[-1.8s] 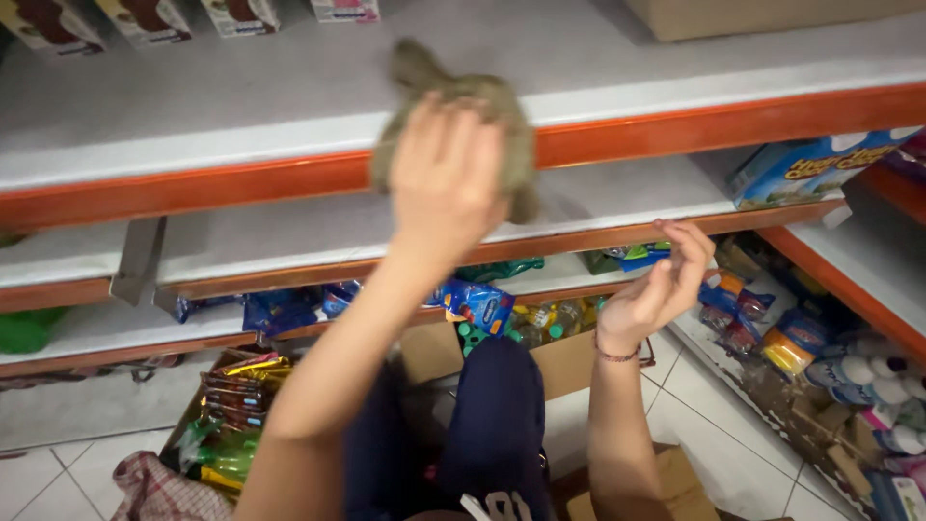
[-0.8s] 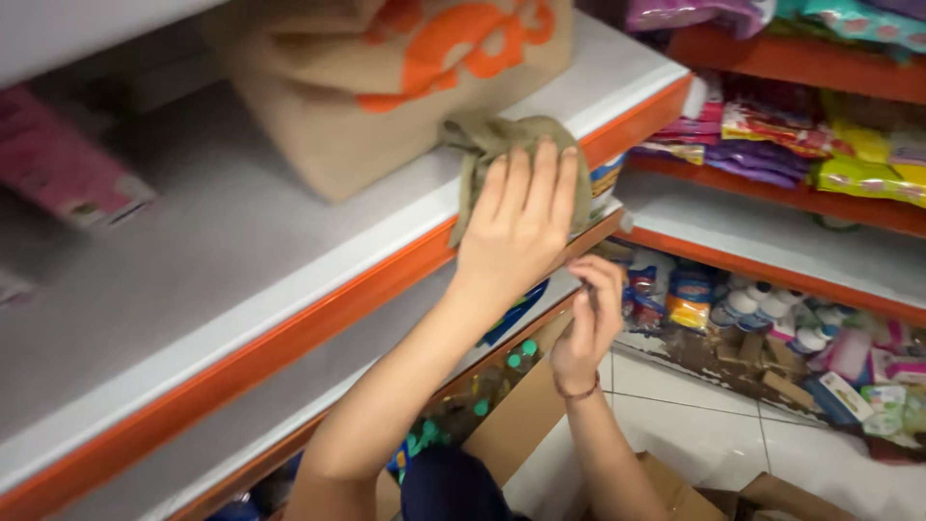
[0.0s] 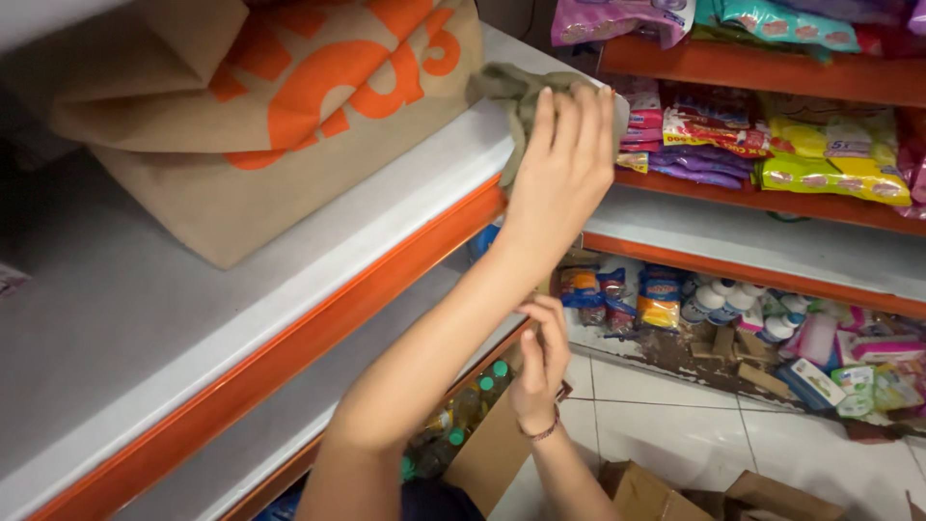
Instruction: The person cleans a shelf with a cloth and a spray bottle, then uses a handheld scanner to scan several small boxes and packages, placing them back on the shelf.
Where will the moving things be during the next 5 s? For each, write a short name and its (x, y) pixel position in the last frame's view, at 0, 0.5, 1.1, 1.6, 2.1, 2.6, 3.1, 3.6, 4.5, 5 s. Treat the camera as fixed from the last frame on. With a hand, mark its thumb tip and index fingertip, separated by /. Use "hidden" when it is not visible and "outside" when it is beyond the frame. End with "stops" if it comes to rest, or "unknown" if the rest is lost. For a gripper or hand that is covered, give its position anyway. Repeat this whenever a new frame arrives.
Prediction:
olive green cloth: (547, 119) (537, 123) (159, 383) (17, 477) outside outside outside outside outside outside
left hand: (586, 148)/(590, 84) (543, 200)/(551, 147) (262, 361)/(258, 317) (107, 448)/(80, 412) outside/(2, 520) outside outside outside outside outside
right hand: (524, 330)/(517, 313) (506, 337)/(498, 321) (450, 338)/(446, 320) (321, 420)/(308, 396) outside/(62, 505) outside outside unknown

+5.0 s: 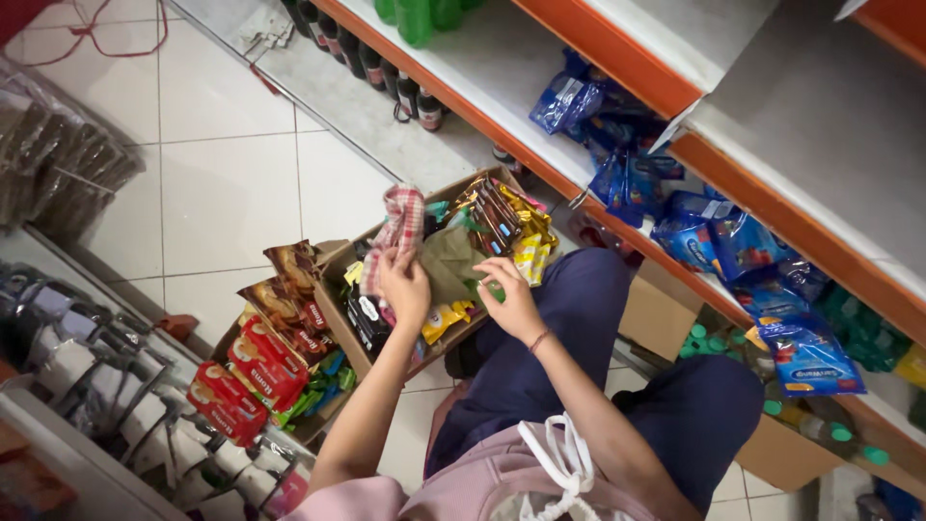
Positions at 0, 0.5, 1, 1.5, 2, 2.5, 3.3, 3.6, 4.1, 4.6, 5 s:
red and white checkered cloth: (396, 234) (485, 221) (598, 185) outside outside outside outside outside outside outside outside
left hand: (417, 260)/(412, 251) (494, 241)/(477, 190) (624, 235)/(629, 149) outside outside outside outside outside outside outside outside
right hand: (480, 288)/(475, 270) (505, 251)/(511, 211) (707, 243)/(728, 212) outside outside outside outside outside outside outside outside

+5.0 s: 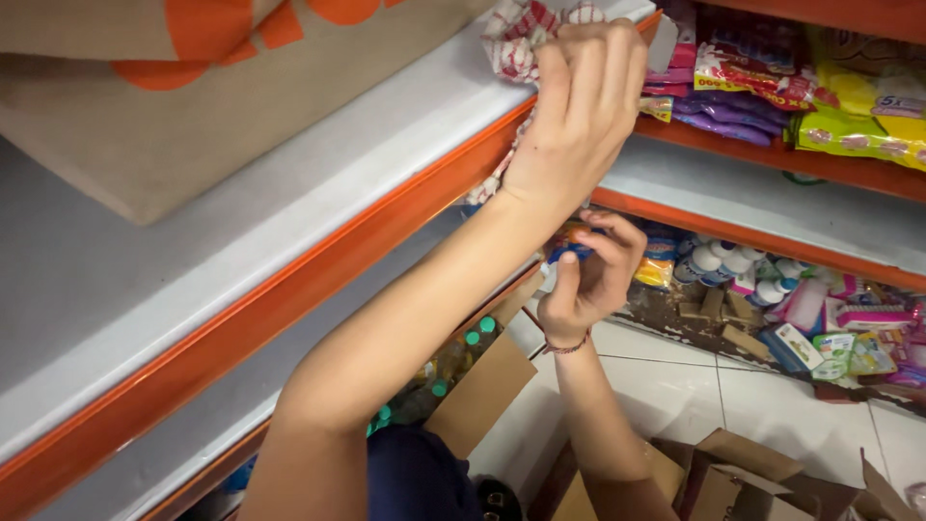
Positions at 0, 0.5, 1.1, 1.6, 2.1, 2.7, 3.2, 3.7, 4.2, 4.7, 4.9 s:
red and white checkered cloth: (532, 65) (520, 110) (380, 146) (279, 194) (200, 260) (191, 266) (174, 276) (164, 272) (293, 187) (456, 166) (321, 287)
blue Hydro Coco carton: (455, 206) (455, 206) (455, 206) (455, 206) (449, 187) (449, 198) (487, 184) (534, 158) (532, 152) (537, 137) (537, 137)
left hand: (599, 59)/(571, 42) (552, 135)/(561, 69) (443, 176)/(436, 112) (350, 212)/(336, 166) (273, 269)/(270, 218) (267, 282)/(260, 227) (274, 283)/(243, 234) (269, 276)/(228, 246) (383, 220)/(375, 180) (482, 187)/(496, 131) (377, 296)/(372, 266)
right hand: (569, 247)/(580, 234) (571, 245)/(582, 230) (564, 252)/(571, 239) (472, 215)/(483, 178) (464, 182)/(474, 138) (476, 215)/(471, 148) (495, 201)/(519, 150) (506, 193)/(565, 157) (505, 188)/(559, 153) (501, 210)/(551, 178) (497, 242)/(527, 210)

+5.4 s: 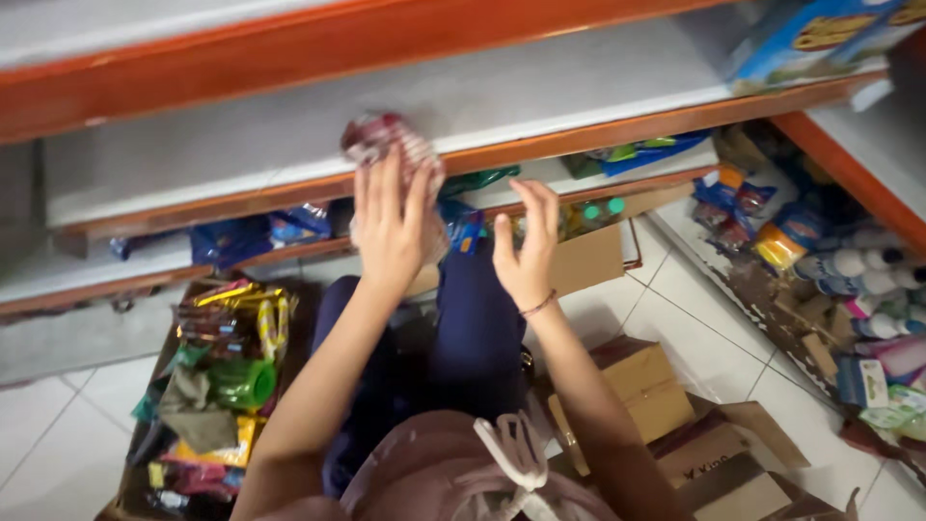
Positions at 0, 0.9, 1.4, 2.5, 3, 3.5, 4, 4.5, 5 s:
olive green cloth: (195, 410) (195, 410) (203, 413) (177, 308) (247, 182) (405, 161) (251, 194) (283, 194) (374, 182)
red and white checkered cloth: (394, 171) (301, 329) (211, 369) (212, 357) stops
left hand: (428, 194)/(425, 163) (295, 347)/(280, 321) (205, 436)/(161, 453) (179, 344)/(132, 320) (264, 206)/(233, 168) (409, 193)/(407, 149) (257, 222)/(258, 185) (299, 215)/(292, 190) (379, 210)/(394, 179)
right hand: (502, 211)/(514, 181) (325, 333)/(315, 304) (239, 376)/(225, 360) (313, 297)/(310, 276) (410, 166)/(418, 145) (447, 179)/(446, 165) (437, 172)/(452, 170) (433, 168)/(445, 150) (491, 185)/(491, 170)

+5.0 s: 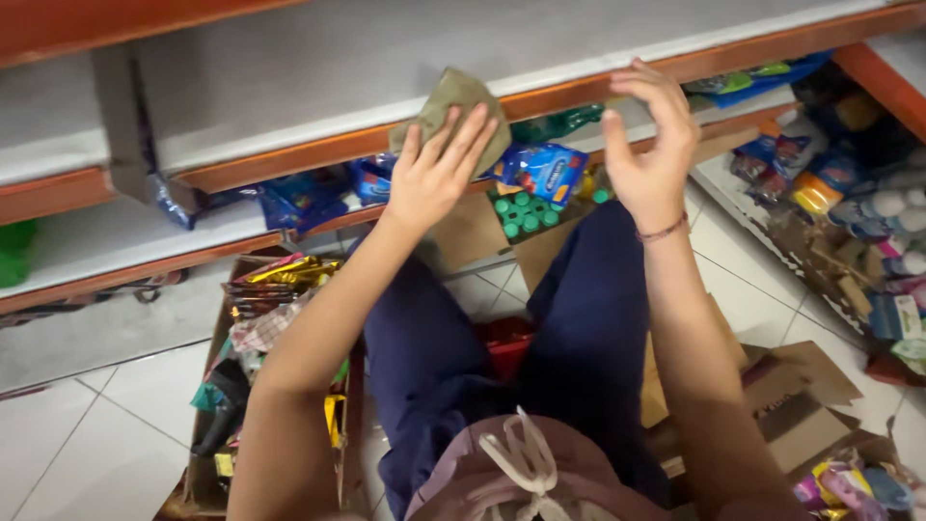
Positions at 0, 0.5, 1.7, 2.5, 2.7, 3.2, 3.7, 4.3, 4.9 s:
olive green cloth: (453, 123) (607, 64) outside (909, 11) outside outside (822, 8) (583, 60) (326, 157)
left hand: (465, 151)/(486, 115) (591, 114)/(631, 68) (805, 55)/outside (814, 93)/(844, 60) (868, 81)/(914, 40) (811, 80)/(873, 20) (705, 90)/(749, 41) (540, 122)/(559, 72) (351, 176)/(339, 142)
right hand: (605, 113)/(610, 94) (681, 148)/(689, 133) (725, 146)/(732, 136) (762, 175)/(768, 162) (767, 177)/(772, 165) (704, 184)/(708, 174) (684, 173)/(688, 161) (626, 154)/(628, 143) (512, 192)/(508, 183)

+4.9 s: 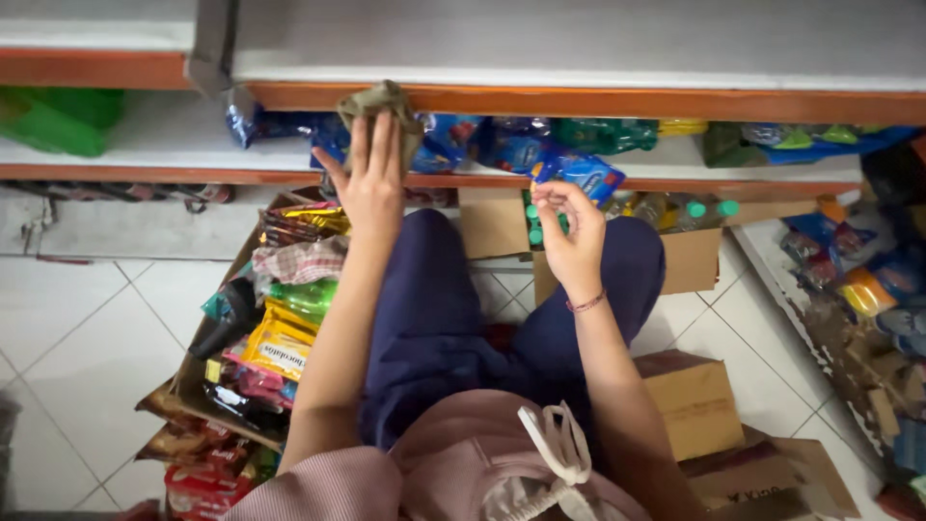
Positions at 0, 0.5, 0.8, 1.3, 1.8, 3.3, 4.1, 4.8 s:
olive green cloth: (380, 123) (287, 131) (298, 249) (299, 335) (274, 345) (260, 359) stops
red and white checkered cloth: (299, 262) (299, 262) (299, 262) (310, 264) (307, 264) (315, 117) (486, 121) (584, 126)
left hand: (396, 150)/(395, 116) (275, 180)/(267, 132) (258, 258)/(241, 234) (240, 343)/(244, 338) (255, 351)/(220, 344) (306, 114)/(289, 68) (505, 119)/(515, 72) (641, 125)/(664, 85)
right hand: (540, 200)/(538, 190) (417, 223)/(411, 210) (330, 237)/(327, 208) (303, 308)/(289, 292) (308, 278)/(305, 267) (418, 111)/(417, 80) (585, 128)/(609, 97) (719, 150)/(761, 117)

